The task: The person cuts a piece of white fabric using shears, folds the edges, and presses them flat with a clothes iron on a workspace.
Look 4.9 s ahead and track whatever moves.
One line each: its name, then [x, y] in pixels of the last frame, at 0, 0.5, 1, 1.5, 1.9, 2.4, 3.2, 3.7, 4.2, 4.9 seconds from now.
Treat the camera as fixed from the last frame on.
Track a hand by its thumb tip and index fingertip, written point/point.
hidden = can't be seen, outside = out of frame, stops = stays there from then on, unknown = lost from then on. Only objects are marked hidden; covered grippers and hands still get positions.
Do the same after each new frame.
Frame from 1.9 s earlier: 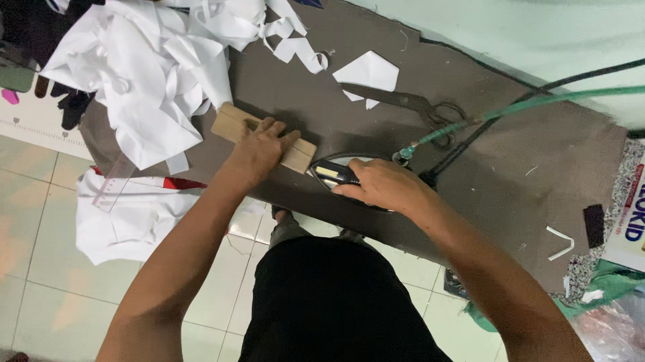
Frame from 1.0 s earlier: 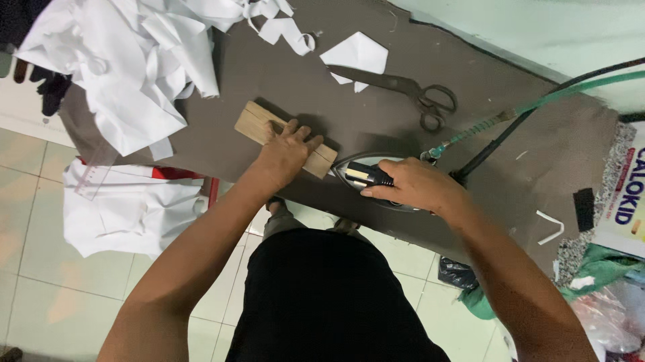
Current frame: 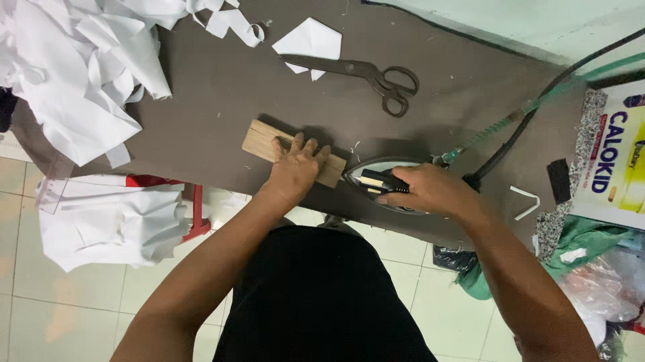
wooden block: [293, 153] [308, 157] [327, 167] [315, 166] [237, 142] [171, 115] stops
steam iron with black handle: [397, 185] [413, 189] [473, 149] [478, 163] stops
narrow white fabric strip: hidden [258, 150] [258, 150] [258, 150] [258, 150] [294, 162] [297, 166] [295, 167] [298, 168] [300, 167]
left hand: [302, 173]/[325, 153] [315, 178]/[338, 155] [338, 202]/[359, 159] [325, 199]/[345, 158] [255, 163]/[273, 136] [278, 149]/[293, 131] [269, 151]/[257, 146] [323, 173]/[326, 171] [326, 181]/[329, 180] [329, 177]/[329, 178]
right hand: [384, 199]/[398, 189] [400, 209]/[416, 195] [473, 164]/[485, 159] [474, 191]/[480, 184] [374, 177]/[376, 173] [331, 171]/[333, 165] [331, 183]/[335, 172] [348, 182]/[346, 176] [354, 189]/[347, 180] [347, 184]/[346, 176]

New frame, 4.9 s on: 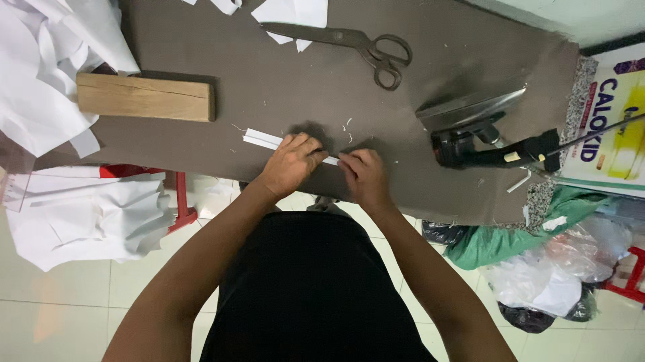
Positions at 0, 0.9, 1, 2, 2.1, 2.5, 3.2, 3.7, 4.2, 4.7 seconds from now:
steam iron with black handle: [478, 134] [478, 134] [478, 134] [478, 134] [480, 130] [394, 189] [383, 179] [375, 175] [362, 167] [345, 162]
left hand: [322, 158]/[322, 159] [321, 165]/[322, 164] [321, 166]/[324, 164] [318, 169]/[336, 161] [317, 168]/[335, 161] [318, 170]/[335, 162] [299, 153]/[301, 151] [277, 147]/[285, 147] [272, 147]/[277, 149] [266, 148]/[268, 149]
right hand: [340, 164]/[339, 156] [345, 172]/[336, 159] [346, 174]/[337, 160] [462, 166]/[497, 157] [466, 155]/[494, 145] [412, 164]/[407, 187] [373, 172]/[389, 181] [365, 171]/[383, 176] [349, 167]/[369, 167] [332, 163]/[353, 158]

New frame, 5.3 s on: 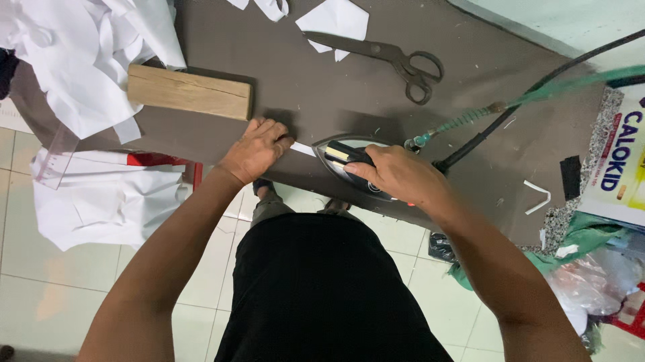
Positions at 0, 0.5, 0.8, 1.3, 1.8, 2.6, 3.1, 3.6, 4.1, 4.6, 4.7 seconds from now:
wooden block: [190, 92] [190, 92] [190, 92] [190, 92] [190, 92] [194, 97] [194, 98] [194, 98] [195, 101] [227, 117] [228, 118]
steam iron with black handle: [365, 167] [355, 164] [350, 162] [342, 160] [329, 154] [322, 152] [319, 151] [318, 151] [319, 152] [337, 162] [340, 163]
narrow white fabric strip: [303, 149] [294, 147] [288, 147] [280, 145] [268, 141] hidden hidden hidden hidden hidden hidden
left hand: [287, 146]/[285, 147] [285, 147]/[280, 148] [277, 146]/[272, 149] [274, 149]/[268, 150] [274, 148]/[269, 149] [216, 123]/[224, 82] [217, 123]/[225, 83] [218, 124]/[225, 84] [221, 125]/[228, 83] [244, 140]/[261, 111] [245, 140]/[264, 113]
right hand: [352, 166]/[370, 160] [341, 162]/[360, 158] [336, 161]/[356, 155] [324, 156]/[344, 146] [310, 153]/[334, 146] [297, 150]/[323, 143] [295, 148]/[320, 144] [294, 147]/[321, 141] [293, 151]/[327, 153] [312, 159]/[337, 153] [317, 159]/[339, 150]

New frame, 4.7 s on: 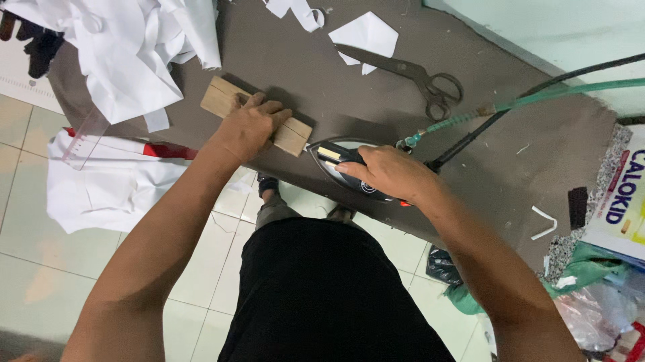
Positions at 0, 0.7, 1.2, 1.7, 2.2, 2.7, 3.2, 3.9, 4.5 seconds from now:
wooden block: [256, 116] [283, 129] [301, 138] [320, 146] [333, 153] [348, 161] [366, 171] [385, 182] [312, 150]
steam iron with black handle: [361, 169] [384, 180] [403, 186] [418, 195] [431, 201] [445, 208] [521, 170] [523, 180] [523, 180]
left hand: [269, 139]/[289, 115] [290, 146]/[313, 128] [306, 158]/[330, 138] [325, 162]/[346, 144] [336, 170]/[357, 151] [350, 179]/[371, 159] [374, 193]/[388, 162] [397, 198]/[410, 175] [319, 165]/[336, 149]
right hand: [342, 162]/[361, 156] [369, 177]/[384, 164] [393, 187]/[404, 173] [412, 195]/[422, 198] [423, 203]/[437, 208] [433, 220]/[446, 207] [520, 186]/[534, 186] [486, 224]/[492, 220] [416, 195]/[419, 194]

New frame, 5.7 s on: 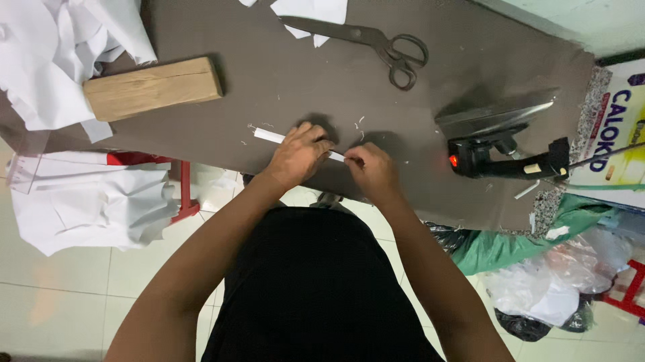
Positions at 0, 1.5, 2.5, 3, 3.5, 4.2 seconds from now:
steam iron with black handle: [498, 139] [498, 139] [498, 139] [498, 139] [498, 139] [417, 186]
narrow white fabric strip: [301, 146] [331, 151] [337, 151] [338, 149] [340, 147] [327, 153]
left hand: [329, 151]/[327, 150] [327, 165]/[326, 165] [327, 166]/[335, 163] [328, 168]/[343, 163] stops
right hand: [347, 161]/[348, 156] [354, 168]/[344, 164] [359, 170]/[350, 163] [364, 175]/[351, 163] [396, 178]/[396, 165] [424, 174]/[432, 183]

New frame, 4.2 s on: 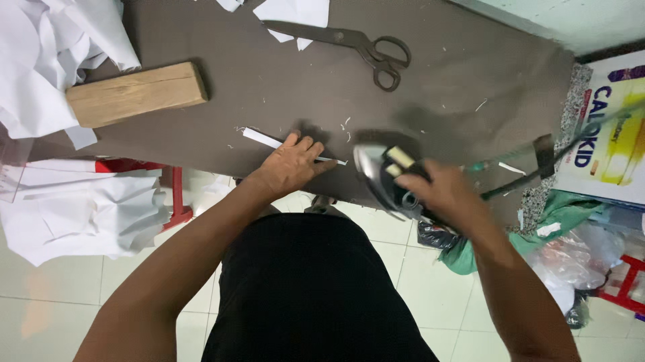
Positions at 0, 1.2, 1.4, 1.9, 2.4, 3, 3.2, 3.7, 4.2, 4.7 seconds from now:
steam iron with black handle: [401, 184] [383, 176] [382, 175] [380, 176] [374, 174] [372, 172] [363, 169] [352, 167] [351, 167] [346, 165]
narrow white fabric strip: [293, 149] [304, 156] [306, 155] [303, 155] [297, 153] [293, 153] [292, 152] [282, 150] stops
left hand: [314, 167]/[331, 163] [293, 158]/[300, 158] [293, 160]/[295, 162] [293, 161]/[289, 165] [285, 157]/[281, 161] [288, 158]/[286, 162] [288, 159]/[285, 162] [275, 153]/[280, 149] [263, 152]/[267, 152] [261, 152]/[260, 153]
right hand: [407, 172]/[417, 181] [367, 183]/[388, 174] [367, 185]/[390, 174] [366, 184]/[386, 174] [362, 186]/[382, 172] [359, 187]/[380, 171] [349, 186]/[372, 169] [336, 182]/[362, 167] [337, 181]/[362, 165] [331, 180]/[355, 164]

